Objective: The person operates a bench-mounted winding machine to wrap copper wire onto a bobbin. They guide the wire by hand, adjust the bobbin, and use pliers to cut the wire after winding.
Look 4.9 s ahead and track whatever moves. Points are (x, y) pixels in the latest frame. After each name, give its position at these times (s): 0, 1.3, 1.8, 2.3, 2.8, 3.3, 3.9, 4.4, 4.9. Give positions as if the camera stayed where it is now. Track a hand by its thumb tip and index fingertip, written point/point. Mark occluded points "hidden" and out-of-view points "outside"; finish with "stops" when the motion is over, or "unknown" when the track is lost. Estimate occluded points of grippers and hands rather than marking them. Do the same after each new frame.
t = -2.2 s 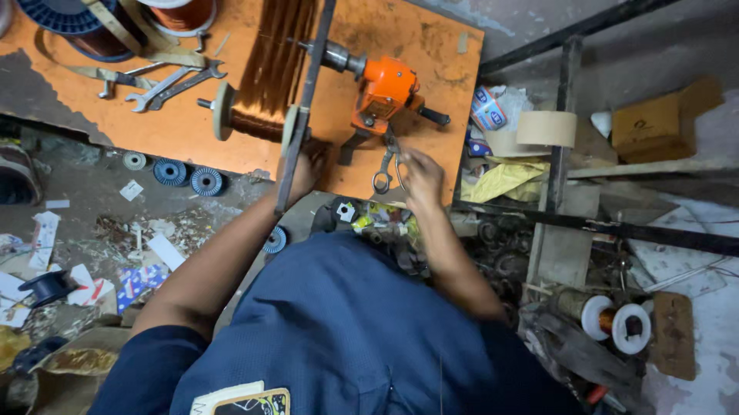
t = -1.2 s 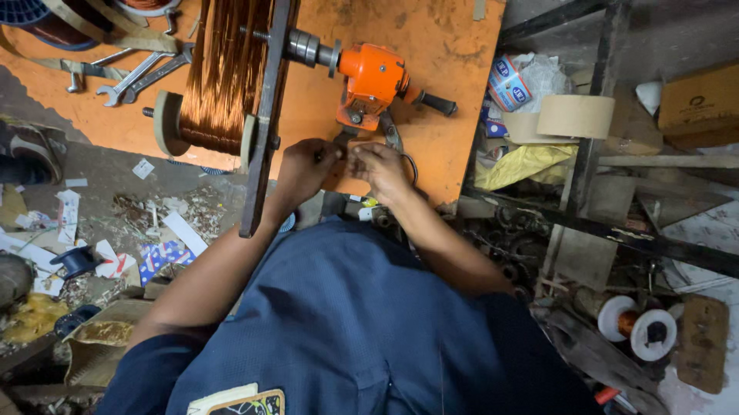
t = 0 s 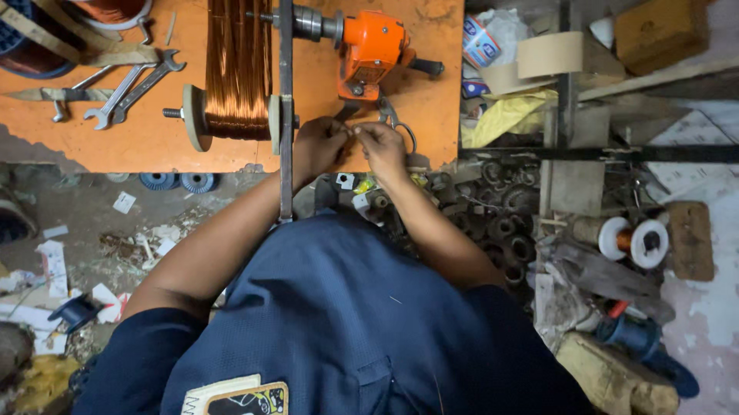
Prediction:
left hand: (354, 128)/(351, 139) (206, 281)/(224, 271) (152, 305)/(135, 294) (289, 292)/(304, 265) (290, 320)/(277, 272) (288, 319)/(291, 281) (285, 334)/(295, 288) (287, 329)/(291, 284) (301, 310)/(311, 293)
right hand: (354, 124)/(350, 125) (308, 201)/(300, 193) (292, 218)/(282, 223) (303, 234)/(298, 233) (322, 231)/(306, 240) (313, 246)/(304, 242) (315, 257)/(312, 253) (310, 268)/(309, 261) (318, 257)/(320, 249)

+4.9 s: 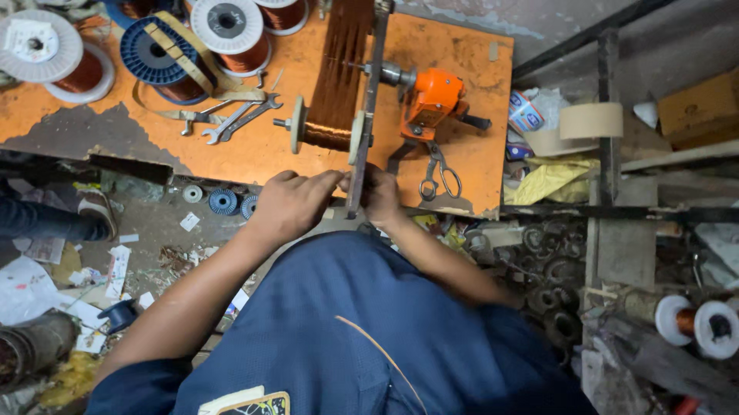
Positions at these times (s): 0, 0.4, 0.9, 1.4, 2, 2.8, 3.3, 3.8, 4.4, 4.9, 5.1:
shiny silver wrench: (230, 121) (230, 121) (230, 121) (230, 121) (243, 122) (307, 185) (330, 167) (325, 171) (331, 152) (333, 173) (284, 193)
dark steel wrench: (251, 116) (251, 116) (251, 116) (251, 116) (259, 123) (357, 206) (434, 189) (417, 194) (435, 199) (430, 205) (432, 199)
left hand: (325, 197)/(336, 171) (342, 182)/(326, 167) (339, 197)/(343, 159) (342, 197)/(332, 177) (231, 138)/(217, 131) (293, 204)/(302, 198) (280, 206)/(275, 167) (276, 209)/(279, 176) (269, 169)/(266, 149) (277, 208)/(278, 185) (227, 213)/(236, 202)
right hand: (345, 183)/(348, 178) (364, 168)/(354, 166) (358, 173)/(353, 172) (380, 170)/(348, 170) (347, 212)/(345, 208) (335, 178)/(324, 181) (368, 210)/(372, 200) (350, 219)/(351, 211) (366, 218)/(360, 207) (364, 221)/(362, 221) (376, 220)/(372, 212)

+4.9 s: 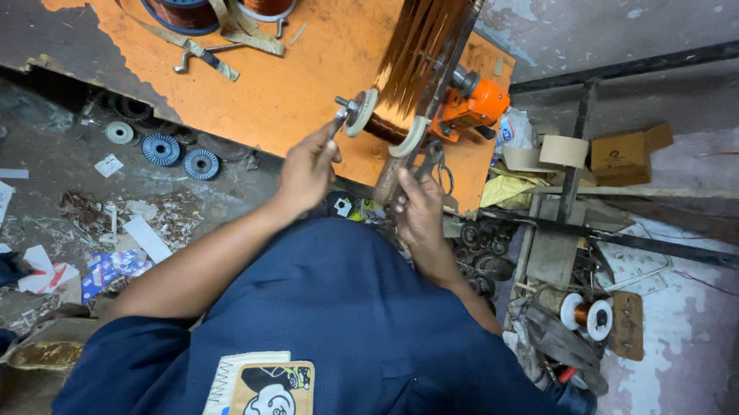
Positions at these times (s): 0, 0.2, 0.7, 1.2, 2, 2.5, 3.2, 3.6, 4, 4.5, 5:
shiny silver wrench: (334, 127) (286, 137) (349, 185) (357, 210) (408, 231) (396, 207) (486, 207) (492, 186) (465, 172) (449, 200) (414, 226)
dark steel wrench: (421, 173) (427, 168) (363, 213) (336, 234) (316, 140) (320, 144) (313, 128) (320, 140) (338, 147) (341, 150) (320, 169)
left hand: (331, 145)/(336, 125) (285, 140)/(291, 132) (329, 249)/(329, 215) (325, 255)/(315, 256) (315, 161)/(319, 133) (314, 166)/(314, 137) (289, 115)/(295, 131) (298, 126)/(304, 141) (323, 134)/(328, 137) (331, 143)/(331, 127) (328, 173)/(308, 148)
right hand: (405, 172)/(401, 172) (411, 173)/(406, 166) (358, 223)/(336, 197) (391, 210)/(363, 197) (416, 201)/(412, 205) (371, 195)/(381, 191) (472, 175)/(451, 174) (472, 144)/(454, 138) (438, 135)/(428, 132) (406, 201)/(408, 194) (371, 236)/(376, 227)

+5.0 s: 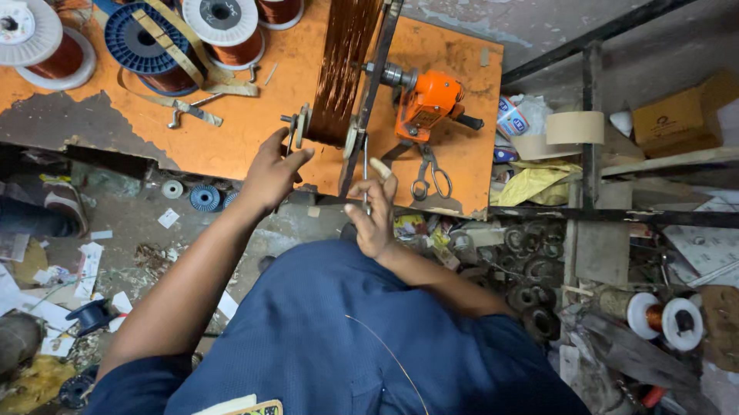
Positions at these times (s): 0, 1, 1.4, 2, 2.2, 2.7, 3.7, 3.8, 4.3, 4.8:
copper wire coil: (343, 69) (343, 69) (343, 69) (340, 70) (346, 62) (339, 81) (295, 63) (292, 52) (293, 32) (202, 121)
metal winding bar with two bobbins: (376, 71) (376, 71) (376, 71) (378, 75) (411, 83) (380, 73) (390, 40) (393, 41) (399, 48) (396, 34)
shiny silver wrench: (366, 173) (371, 184) (342, 164) (312, 142) stops
dark steel wrench: (289, 144) (260, 120) (252, 130) (254, 134) (255, 136) (255, 136) (255, 136) (255, 136) (255, 136) hidden
left hand: (305, 153)/(291, 137) (267, 80)/(273, 87) (265, 97)/(262, 96) (291, 119)/(292, 110) (296, 40)/(292, 56) (348, 59)/(324, 49) (261, 80)/(260, 71) (263, 55)/(257, 49) outside/(256, 17) (190, 157)/(191, 147)
right hand: (351, 204)/(356, 195) (363, 232)/(371, 237) (340, 189)/(338, 177) (380, 130)/(385, 124) (397, 79)/(400, 63) (404, 33)/(406, 36) (408, 25)/(410, 37) (409, 24)/(411, 36) (415, 27)/(417, 34) (377, 54)/(394, 44)

